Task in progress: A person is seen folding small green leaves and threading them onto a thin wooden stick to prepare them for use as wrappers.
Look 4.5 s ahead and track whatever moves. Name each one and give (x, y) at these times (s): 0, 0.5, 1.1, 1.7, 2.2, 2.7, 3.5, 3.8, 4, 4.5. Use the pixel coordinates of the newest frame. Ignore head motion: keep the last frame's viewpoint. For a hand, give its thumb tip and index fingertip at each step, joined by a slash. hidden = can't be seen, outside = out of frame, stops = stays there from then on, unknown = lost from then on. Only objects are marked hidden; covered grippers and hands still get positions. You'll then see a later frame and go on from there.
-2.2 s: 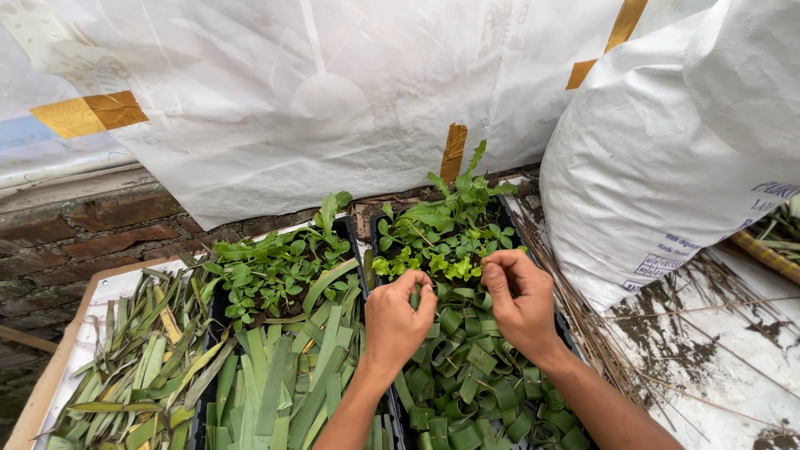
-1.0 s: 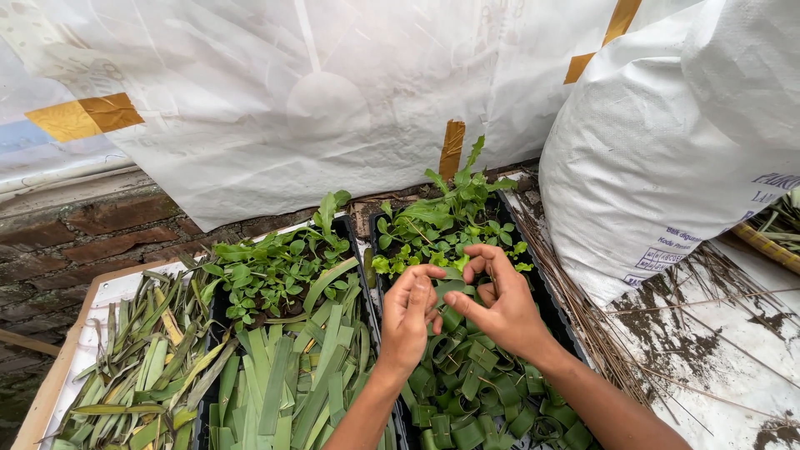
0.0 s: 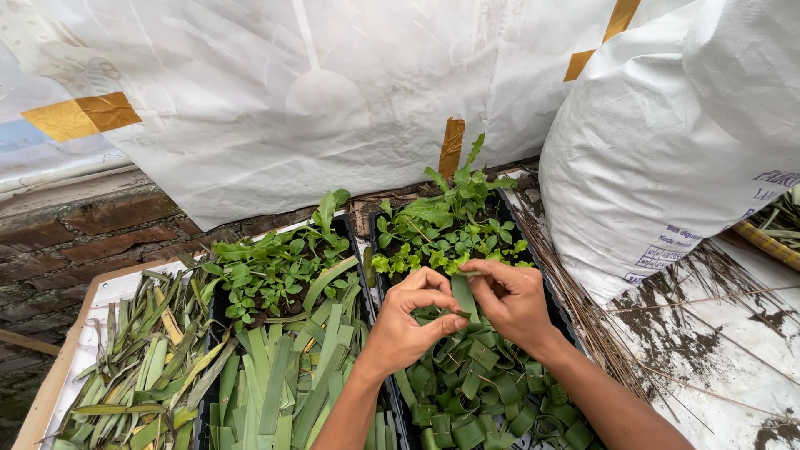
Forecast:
green leaf strip: (464, 296) (456, 285) (455, 297) (447, 287) (445, 294) (455, 302) (452, 285) (453, 290) (456, 288) (445, 286)
left hand: (468, 321)/(465, 313) (456, 318)/(452, 311) (448, 292)/(449, 281) (437, 289)/(444, 269) (436, 286)/(432, 253) (450, 295)/(450, 272) (455, 298)/(450, 304) (460, 309)/(450, 310) (459, 307)/(456, 285) (444, 300)/(442, 291)
right hand: (471, 275)/(459, 270) (464, 292)/(465, 270) (466, 299)/(458, 299) (459, 288)/(451, 293) (458, 293)/(447, 280) (454, 299)/(444, 295) (459, 296)/(459, 305) (457, 297)/(457, 308) (459, 294)/(469, 307) (452, 297)/(446, 298)

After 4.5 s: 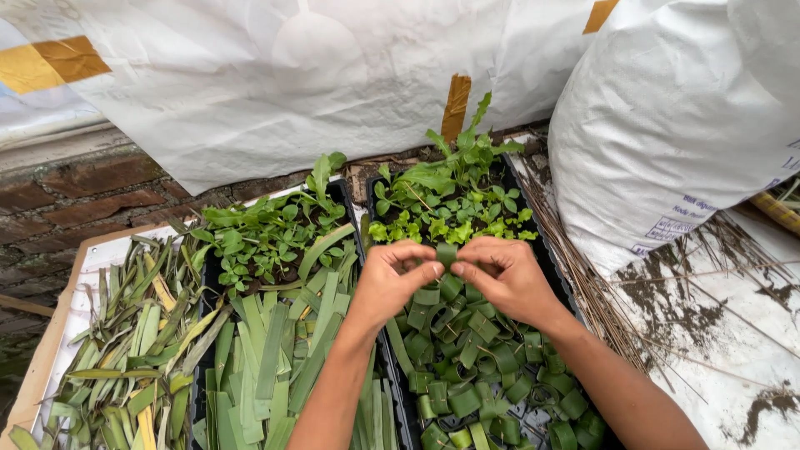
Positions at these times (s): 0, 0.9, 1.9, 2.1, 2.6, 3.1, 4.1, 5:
green leaf strip: hidden hidden (377, 274) (427, 265) (451, 265) (449, 249) stops
left hand: (445, 270)/(443, 261) (306, 343)/(305, 338) (373, 256)/(365, 253) (427, 245)/(419, 229) (431, 257)/(443, 253) (420, 262)/(422, 237) (452, 267)/(450, 272) (443, 267)/(455, 242)
right hand: (454, 267)/(447, 268) (451, 280)/(446, 274) (445, 296)/(430, 278) (454, 291)/(442, 292) (452, 264)/(465, 284) (456, 262)/(461, 275) (459, 262)/(458, 260) (460, 263)/(458, 239)

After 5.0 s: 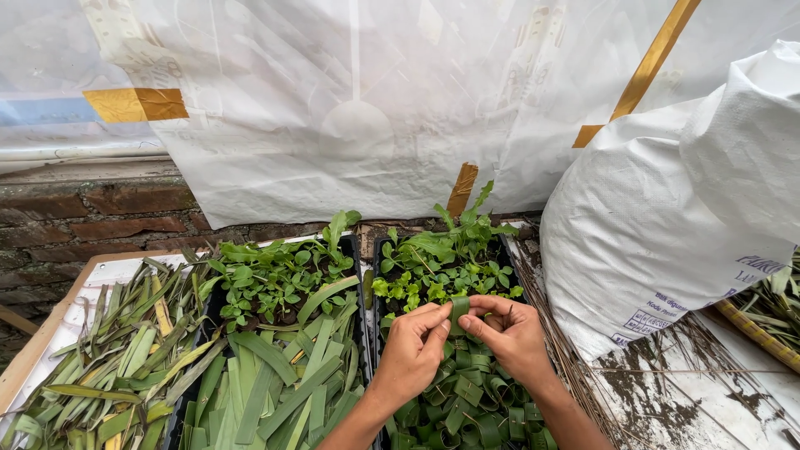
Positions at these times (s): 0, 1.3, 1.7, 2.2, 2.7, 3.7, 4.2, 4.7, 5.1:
green leaf strip: (459, 310) (463, 320) (466, 319) (465, 319) (451, 307) (459, 319) (458, 317) (455, 320) (454, 327)
thin wooden stick: hidden (511, 307) (516, 311) (515, 315) (476, 319) hidden hidden (466, 324) (468, 331)
left hand: (450, 323)/(462, 303) (459, 335)/(457, 322) (468, 334)/(468, 315) (473, 333)/(476, 330) (456, 322)/(461, 309) (458, 329)/(464, 325) (456, 325)/(460, 321) (449, 324)/(464, 322) (451, 328)/(467, 325)
right hand: (463, 323)/(463, 302) (467, 320)/(470, 323) (469, 322)/(466, 317) (470, 324)/(469, 326) (468, 328)/(462, 318) (469, 331)/(467, 333) (465, 330)/(462, 322) (465, 327)/(464, 328) (464, 333)/(462, 337)

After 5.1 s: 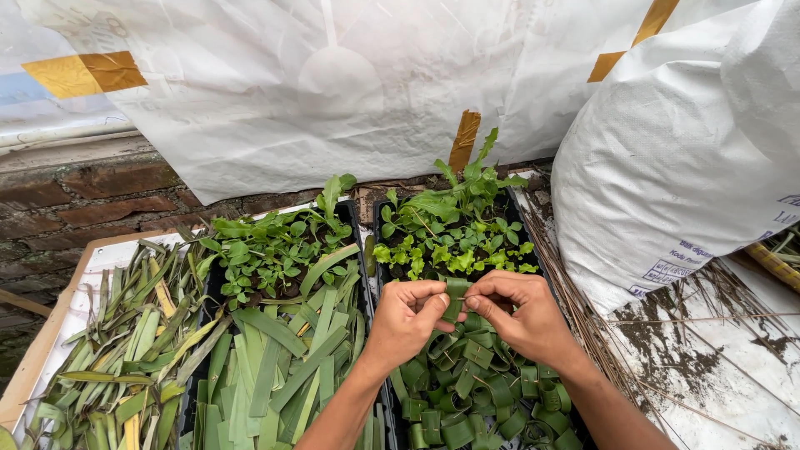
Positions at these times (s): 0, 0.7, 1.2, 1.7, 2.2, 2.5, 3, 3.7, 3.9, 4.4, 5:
green leaf strip: (455, 295) (459, 299) (456, 290) (455, 285) (456, 280) (452, 275) (445, 273) (439, 271) (439, 268) (444, 269) (420, 256)
thin wooden stick: (470, 299) (475, 306) (471, 296) (469, 295) (465, 288) (463, 284) (460, 277) (460, 277) (459, 276) (459, 276) (464, 268)
left hand: (451, 297)/(468, 292) (453, 305)/(468, 292) (449, 302)/(457, 285) (452, 301)/(457, 286) (458, 291)/(463, 294) (450, 291)/(456, 285) (448, 291)/(449, 282) (444, 285)/(443, 282) (439, 282)/(440, 275) (445, 282)/(448, 286) (422, 273)/(428, 270)
right hand: (466, 301)/(463, 306) (468, 308)/(464, 318) (467, 296)/(471, 302) (468, 291)/(465, 294) (470, 288)/(470, 293) (465, 283)/(465, 291) (466, 285)/(460, 281) (455, 282)/(458, 281) (448, 292)/(449, 294) (462, 278)/(461, 277) (503, 254)/(507, 238)

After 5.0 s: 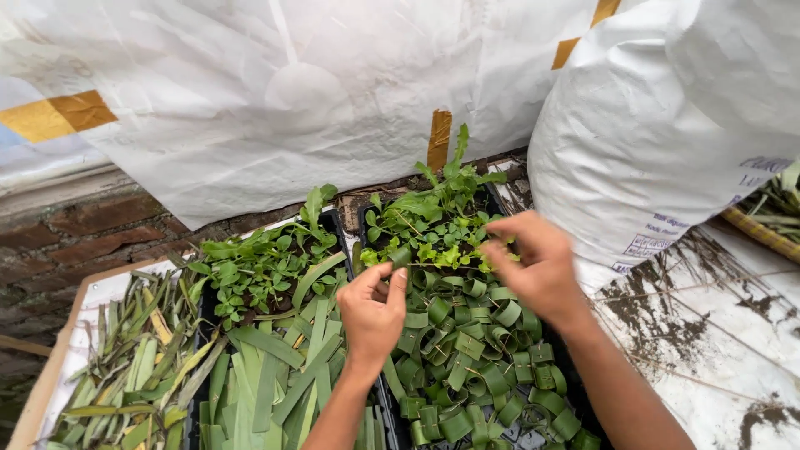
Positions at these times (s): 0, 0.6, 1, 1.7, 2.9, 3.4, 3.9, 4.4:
green leaf strip: (400, 257) (431, 281) (430, 270) hidden hidden hidden hidden hidden
thin wooden stick: (450, 265) (448, 287) (451, 273) (519, 334) stops
left hand: (403, 274)/(409, 270) (434, 289)/(437, 293) (432, 287)/(436, 282) (437, 308)/(452, 291) (277, 384)/(288, 362) (280, 369)/(273, 377) (280, 372)/(277, 367) (272, 373)/(278, 368)
right hand: (479, 247)/(480, 231) (449, 276)/(444, 280) (452, 270)/(451, 274) (532, 224)/(519, 220) (568, 284)/(566, 257) (591, 325)/(600, 328) (578, 319)/(592, 331) (626, 271)/(614, 264)

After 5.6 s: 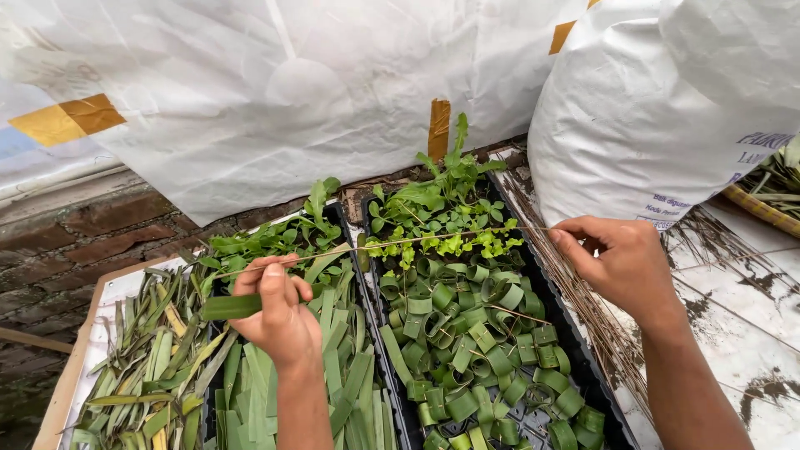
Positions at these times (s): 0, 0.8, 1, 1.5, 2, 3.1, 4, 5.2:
green leaf strip: (238, 306) (352, 290) (385, 292) (341, 288) (354, 288) (333, 285) (343, 300) (369, 306)
thin wooden stick: (406, 241) (460, 268) (467, 282) hidden hidden hidden hidden hidden
thin wooden stick: hidden hidden hidden hidden (618, 319) (425, 284) (383, 260) hidden
left hand: (275, 267)/(275, 262) (386, 276)/(392, 270) (426, 284)/(431, 281) (386, 272)/(378, 251) (395, 274)/(389, 250) (364, 262)/(365, 256) (358, 270)/(352, 255) (341, 258)/(382, 254)
right hand: (553, 237)/(550, 231) (535, 284)/(541, 219) (512, 299)/(487, 275) (602, 278)/(591, 267) (598, 313)/(617, 328) (482, 302)/(487, 314) (534, 248)/(530, 240) unknown

